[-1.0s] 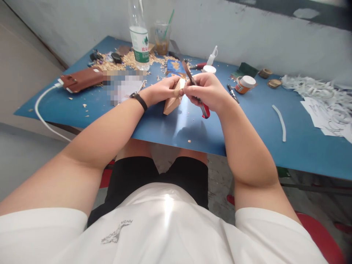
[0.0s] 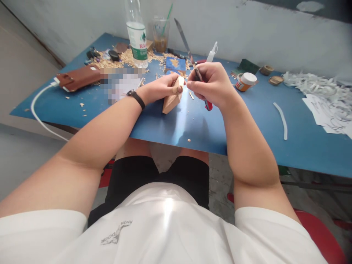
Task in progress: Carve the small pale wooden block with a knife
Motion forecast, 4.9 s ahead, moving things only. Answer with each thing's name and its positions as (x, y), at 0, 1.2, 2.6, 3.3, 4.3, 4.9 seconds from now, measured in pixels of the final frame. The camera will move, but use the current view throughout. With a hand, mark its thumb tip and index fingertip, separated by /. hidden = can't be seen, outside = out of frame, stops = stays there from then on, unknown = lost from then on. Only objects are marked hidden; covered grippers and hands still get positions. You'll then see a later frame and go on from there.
small pale wooden block: (172, 98) (173, 99) hidden (173, 100) (176, 101) (177, 107)
red-handled utility knife with long blade: (197, 73) (190, 80) (193, 76) (189, 79) (194, 74) (190, 72)
right hand: (180, 86)/(192, 89) (175, 95)/(189, 94) (177, 90)/(189, 93) (178, 92)/(192, 93) (174, 86)/(186, 87) (168, 81)/(184, 82)

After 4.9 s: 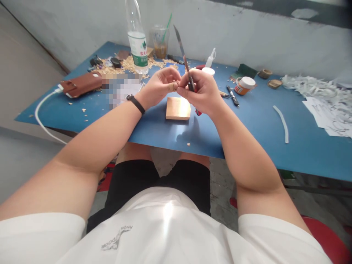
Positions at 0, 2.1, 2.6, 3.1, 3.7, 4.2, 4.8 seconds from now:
red-handled utility knife with long blade: (189, 78) (185, 91) (187, 85) (189, 80) (192, 81) (188, 85) (191, 81)
left hand: (179, 85)/(178, 83) (174, 107)/(179, 111) unknown
right hand: (168, 87)/(183, 88) (160, 104)/(166, 100) (157, 108)/(180, 96) (163, 96)/(179, 91) (166, 95)/(181, 92) (174, 97)/(185, 95) (169, 92)/(185, 88)

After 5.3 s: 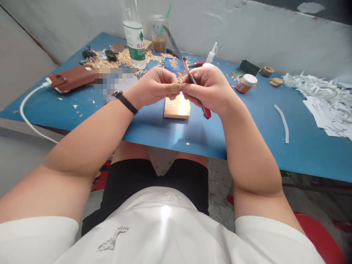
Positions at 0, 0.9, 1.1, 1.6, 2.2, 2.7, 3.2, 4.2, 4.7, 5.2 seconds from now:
small pale wooden block: (177, 108) (176, 108) (172, 106) (171, 100) (170, 100) (170, 100) (170, 101) (168, 103) stops
red-handled utility knife with long blade: (190, 77) (199, 108) (196, 104) (194, 98) (189, 92) (189, 95) (187, 96) (186, 96) (184, 95) (185, 94)
left hand: (182, 86)/(173, 94) (181, 99)/(175, 103) (185, 94)/(175, 94) (179, 70)/(176, 95) (181, 69)/(172, 93) (181, 71)/(169, 93) (179, 77)/(171, 96) (180, 84)/(171, 94) (181, 88)/(170, 94) unknown
right hand: (171, 92)/(189, 92) (180, 99)/(189, 96) (180, 95)/(188, 95) (178, 89)/(185, 95) (177, 95)/(192, 98) (178, 99)/(193, 101) (176, 99)/(190, 104) (175, 100)/(189, 105) (173, 98)/(184, 105) (170, 96)/(184, 106)

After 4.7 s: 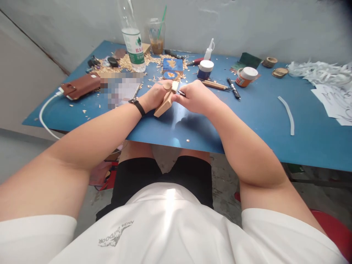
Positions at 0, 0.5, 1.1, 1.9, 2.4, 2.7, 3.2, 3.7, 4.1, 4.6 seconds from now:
red-handled utility knife with long blade: (182, 94) (183, 93) (182, 97) (185, 103) (182, 110) (185, 105) (181, 112) (185, 103) (180, 111) (180, 107)
right hand: (172, 97)/(183, 103) (169, 96)/(183, 104) (173, 102)/(182, 107) (172, 111)/(188, 111) (177, 115)/(185, 117) (171, 112)/(188, 113) (173, 119)/(183, 118) (169, 122)/(189, 106) (174, 122)/(184, 114) (162, 121)/(189, 109)

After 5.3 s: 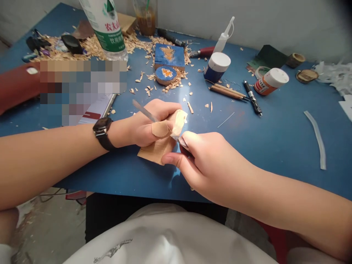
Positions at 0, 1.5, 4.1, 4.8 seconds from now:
red-handled utility knife with long blade: (183, 144) (182, 134) (182, 129) (184, 136)
left hand: (187, 125)/(167, 128) (182, 132)/(174, 122) unknown
right hand: (167, 159)/(188, 162) (150, 155)/(188, 145) (156, 139)/(188, 142) (164, 144)/(185, 149)

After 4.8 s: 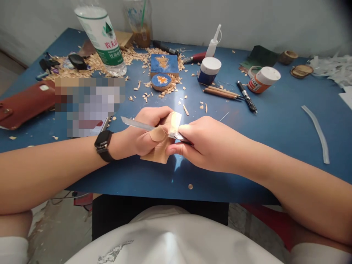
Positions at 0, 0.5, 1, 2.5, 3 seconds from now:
small pale wooden block: (162, 140) (159, 136) (159, 134) (162, 140) (160, 137)
red-handled utility knife with long blade: (180, 137) (178, 129) (185, 121) (180, 134) (180, 127)
left hand: (172, 126)/(162, 131) (173, 117)/(159, 127) (167, 105)/(157, 120) (175, 129)/(161, 130) (169, 113)/(161, 127)
right hand: (162, 146)/(182, 150) (162, 135)/(185, 139) (166, 134)/(192, 133) (167, 143)/(180, 145) (158, 136)/(183, 133)

